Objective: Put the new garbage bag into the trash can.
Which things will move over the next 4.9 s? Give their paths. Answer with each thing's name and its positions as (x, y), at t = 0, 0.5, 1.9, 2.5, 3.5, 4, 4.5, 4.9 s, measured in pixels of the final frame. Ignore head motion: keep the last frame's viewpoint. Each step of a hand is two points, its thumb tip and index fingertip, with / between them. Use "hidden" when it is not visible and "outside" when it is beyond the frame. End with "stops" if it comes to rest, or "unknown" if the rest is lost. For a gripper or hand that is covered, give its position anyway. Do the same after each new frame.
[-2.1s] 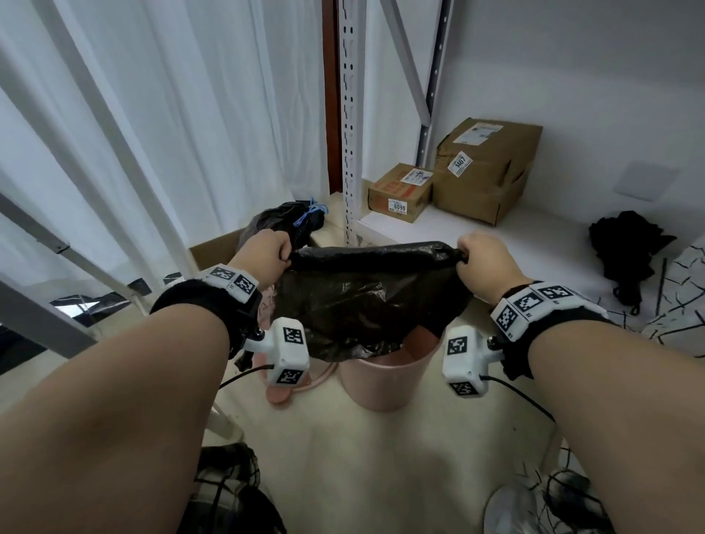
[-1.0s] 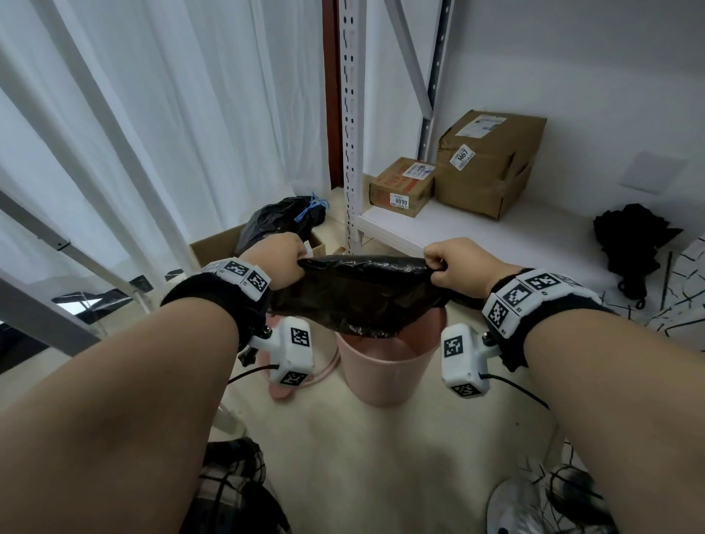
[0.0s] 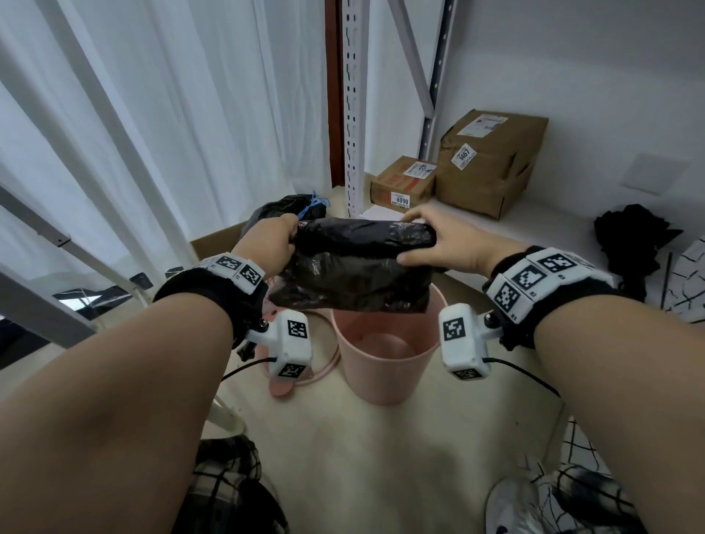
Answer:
new black garbage bag: (358, 262) (368, 268) (385, 250) (381, 244) (380, 245) (386, 242) (383, 248) (428, 226)
left hand: (288, 240)/(289, 237) (318, 247)/(311, 245) (356, 239)/(352, 235) (351, 260)/(345, 245) (352, 221)/(338, 228) (384, 257)/(381, 244) (303, 253)/(298, 266) (399, 262)/(370, 251)
right hand: (399, 254)/(402, 231) (434, 266)/(444, 263) (407, 251)/(404, 251) (401, 264)/(409, 262) (417, 239)/(412, 253) (395, 242)/(394, 253) (447, 259)/(442, 269) (504, 195)/(511, 186)

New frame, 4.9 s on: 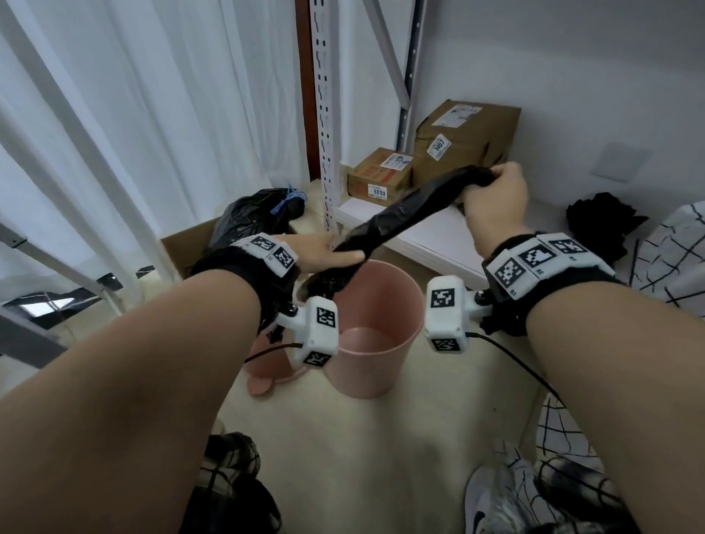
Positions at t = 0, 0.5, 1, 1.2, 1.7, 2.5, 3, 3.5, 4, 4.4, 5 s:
new black garbage bag: (399, 217) (374, 293) (367, 267) (369, 258) (380, 283) (359, 297) (358, 297) (362, 285) (368, 287) (357, 275) (353, 295)
left hand: (370, 254)/(342, 244) (377, 253)/(371, 214) (368, 230)/(363, 241) (367, 215)/(358, 234) (379, 223)/(361, 211) (327, 253)/(333, 257) (317, 239)/(316, 250) (307, 215)/(298, 228) (351, 211)/(348, 209) (310, 211)/(312, 217) (344, 241)/(346, 239)
right hand: (474, 184)/(480, 175) (386, 266)/(380, 258) (380, 235)/(382, 223) (387, 231)/(393, 224) (401, 246)/(384, 224) (380, 285)/(390, 286) (373, 284)/(376, 282) (392, 273)/(391, 265) (362, 241)/(357, 215) (398, 279)/(393, 279) (359, 273)/(373, 225)

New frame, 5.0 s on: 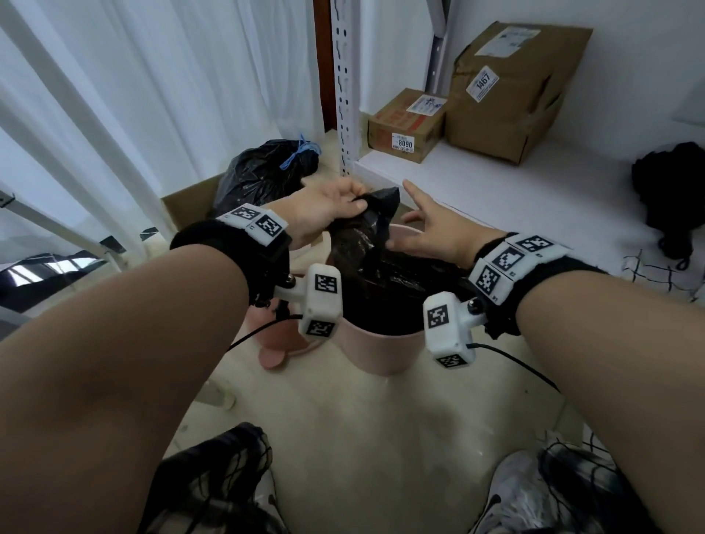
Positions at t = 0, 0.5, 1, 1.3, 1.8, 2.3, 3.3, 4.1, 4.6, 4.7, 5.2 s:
new black garbage bag: (377, 270) (377, 261) (388, 255) (386, 264) (374, 247) (377, 226) (381, 273) (389, 283) (383, 296) stops
left hand: (367, 203)/(369, 201) (346, 192)/(348, 189) (353, 188)/(340, 194) (389, 157)/(386, 182) (359, 151)/(364, 171) (343, 164)/(356, 173) (332, 229)/(324, 211) (349, 233)/(355, 226) (345, 268)/(316, 236) (352, 257)/(322, 228) (344, 220)/(338, 207)
right hand: (385, 244)/(402, 183) (383, 235)/(390, 209) (400, 213)/(405, 213) (366, 217)/(378, 181) (370, 183)/(365, 175) (416, 166)/(408, 145) (436, 237)/(446, 238) (425, 249)/(415, 242) (447, 254)/(445, 253) (431, 260)/(440, 245) (422, 258)/(406, 225)

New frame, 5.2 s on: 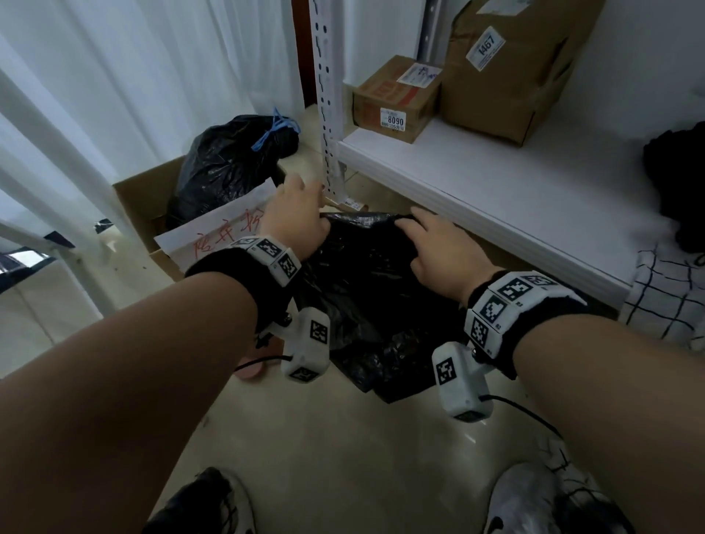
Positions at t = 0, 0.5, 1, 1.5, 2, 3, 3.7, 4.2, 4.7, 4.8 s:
new black garbage bag: (374, 303) (379, 297) (382, 296) (373, 301) (373, 268) (379, 256) stops
left hand: (324, 215)/(318, 198) (351, 232)/(350, 209) (344, 233)/(337, 215) (341, 236)/(315, 259) (319, 249)/(312, 255) (317, 278)/(333, 256) (342, 283)/(350, 277) (350, 282)/(348, 243) (358, 306)/(363, 272) (343, 295)/(342, 278)
right hand: (417, 258)/(398, 219) (415, 233)/(406, 234) (417, 229)/(407, 226) (421, 250)/(434, 259) (426, 235)/(438, 247) (411, 303)/(414, 254) (388, 292)/(365, 275) (381, 273)/(396, 263) (395, 317)/(407, 311) (404, 317)/(403, 307)

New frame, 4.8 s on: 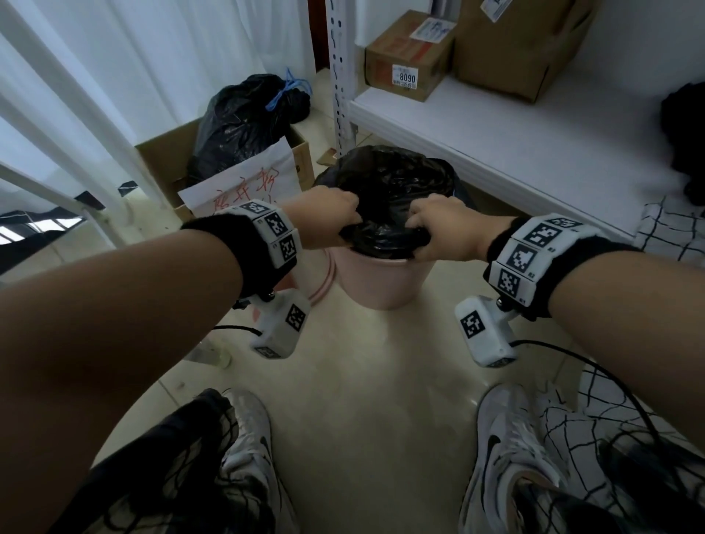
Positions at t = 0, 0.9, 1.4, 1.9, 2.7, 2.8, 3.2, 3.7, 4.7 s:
new black garbage bag: (388, 200) (388, 202) (390, 218) (388, 220) (386, 217) (391, 227) (398, 229) (403, 220) (376, 240)
left hand: (355, 239)/(354, 225) (372, 265)/(365, 255) (345, 266)/(344, 200) (322, 187)/(318, 173) (320, 198)/(321, 193) (327, 199)/(328, 187) (347, 228)/(340, 220) (351, 203)/(320, 200) (328, 215)/(316, 206)
right hand: (412, 259)/(411, 251) (390, 250)/(384, 239) (407, 255)/(434, 192) (462, 202)/(455, 186) (458, 241)/(457, 229) (465, 257)/(468, 260) (373, 272)/(385, 264) (364, 285)/(378, 279) (393, 211)/(391, 204)

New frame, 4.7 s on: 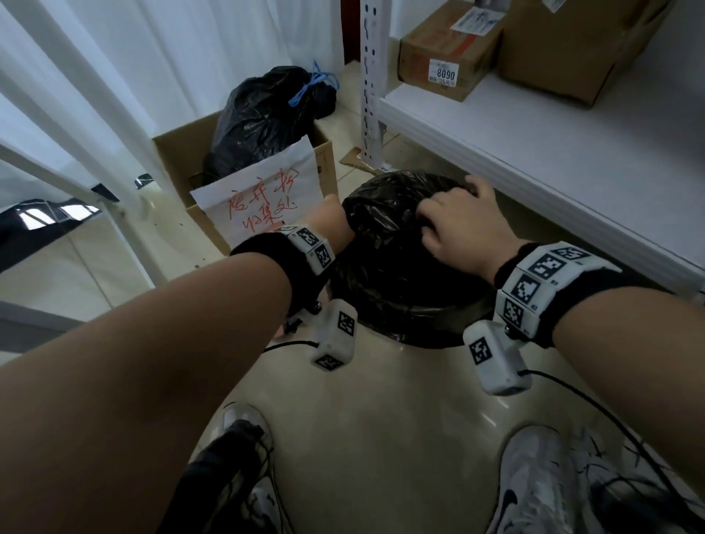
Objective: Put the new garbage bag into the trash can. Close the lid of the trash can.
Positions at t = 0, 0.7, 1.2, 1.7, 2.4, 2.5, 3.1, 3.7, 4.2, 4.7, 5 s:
new black garbage bag: (402, 262) (433, 232) stops
pink bear-face trash can lid: (292, 322) (292, 322) (267, 274) (213, 279) (484, 228) (504, 207) (464, 225) (451, 227) (449, 219) (451, 216) (454, 215)
left hand: (348, 226)/(337, 215) (276, 250)/(268, 240) (286, 280)/(248, 249) (237, 223)/(228, 219) (389, 127)/(423, 57) (422, 120)/(446, 58) (373, 188)/(386, 142) (366, 190)/(381, 136) (371, 197)/(371, 140) (375, 239)/(358, 214) (371, 237)/(361, 204)
right hand: (423, 228)/(421, 219) (338, 204)/(343, 209) (339, 205)/(336, 201) (325, 210)/(327, 192) (509, 163)/(511, 150) (549, 154)/(541, 123) (502, 211)/(510, 136) (500, 213)/(491, 144) (490, 214)/(498, 166) (480, 242)/(504, 214) (485, 248)/(496, 215)

